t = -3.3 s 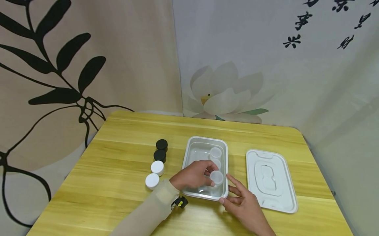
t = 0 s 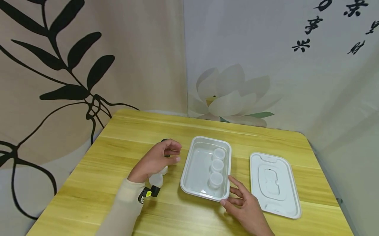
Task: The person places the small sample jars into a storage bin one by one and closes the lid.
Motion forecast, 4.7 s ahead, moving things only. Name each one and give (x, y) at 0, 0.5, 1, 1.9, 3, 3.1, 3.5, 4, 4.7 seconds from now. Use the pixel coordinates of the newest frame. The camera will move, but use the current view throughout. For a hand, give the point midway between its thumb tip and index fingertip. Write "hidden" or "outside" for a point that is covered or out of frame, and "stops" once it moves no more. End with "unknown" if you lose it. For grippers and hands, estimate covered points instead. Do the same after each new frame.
small white jar: (156, 180) (156, 180) (156, 180) (156, 181) (156, 181) (156, 181) (156, 181) (159, 171) (179, 155)
left hand: (177, 153) (165, 158) (154, 165) (154, 176) (154, 179) (154, 179) (153, 178) (156, 169) (176, 155)

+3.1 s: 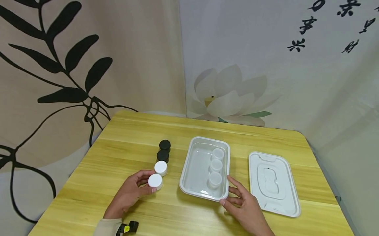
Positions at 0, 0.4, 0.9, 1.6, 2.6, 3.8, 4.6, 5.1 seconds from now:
small white jar: (155, 182) (155, 182) (158, 172) (177, 155) (189, 150) (203, 146) (207, 146) (210, 147)
left hand: (153, 180) (152, 179) (155, 170) (174, 156) (185, 149) (200, 146) (204, 146) (207, 147)

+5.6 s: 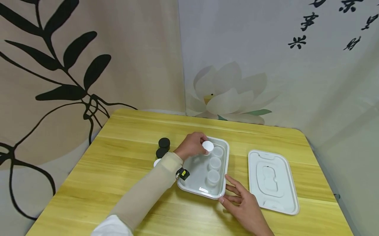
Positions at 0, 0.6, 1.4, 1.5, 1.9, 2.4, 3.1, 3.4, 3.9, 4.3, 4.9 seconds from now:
left hand: (204, 148) (200, 149) (199, 147) (199, 149) (200, 145) (196, 137) (165, 135) (155, 141) (155, 156) (156, 161) (158, 165)

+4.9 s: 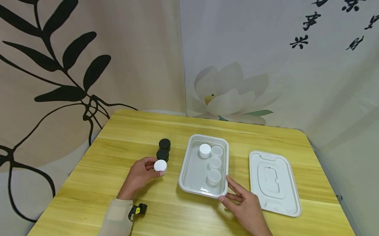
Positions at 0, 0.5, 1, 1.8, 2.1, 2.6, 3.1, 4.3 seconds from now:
small white jar: (160, 167) (160, 167) (160, 166) (160, 164) (163, 159) (181, 153) (196, 153) (205, 156)
left hand: (158, 167) (158, 167) (158, 166) (157, 163) (160, 158) (177, 152) (192, 152) (202, 155)

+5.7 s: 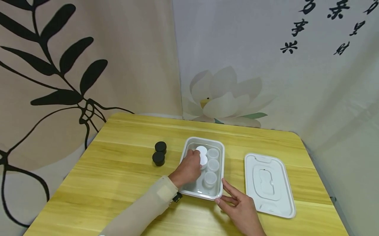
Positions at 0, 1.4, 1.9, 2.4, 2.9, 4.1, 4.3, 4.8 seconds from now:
small white jar: (203, 161) (200, 163) (195, 165) stops
left hand: (196, 161) (195, 156) (193, 149) (193, 149) (193, 149) (168, 145) (159, 145) (150, 153)

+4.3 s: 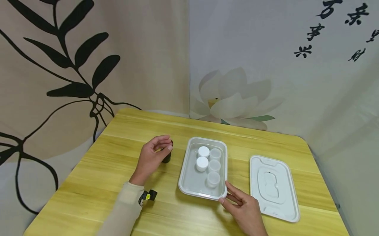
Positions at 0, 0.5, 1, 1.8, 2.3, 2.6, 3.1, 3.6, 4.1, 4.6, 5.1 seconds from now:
small black jar: (166, 158) (166, 158) (166, 155) (166, 155) (167, 155) (167, 156) (175, 152) (189, 156) (198, 160) (202, 164) (205, 167)
left hand: (168, 142) (158, 149) (161, 153) (162, 154) (163, 155) (162, 155) (170, 152) (184, 156) (194, 159) (197, 163) (200, 167)

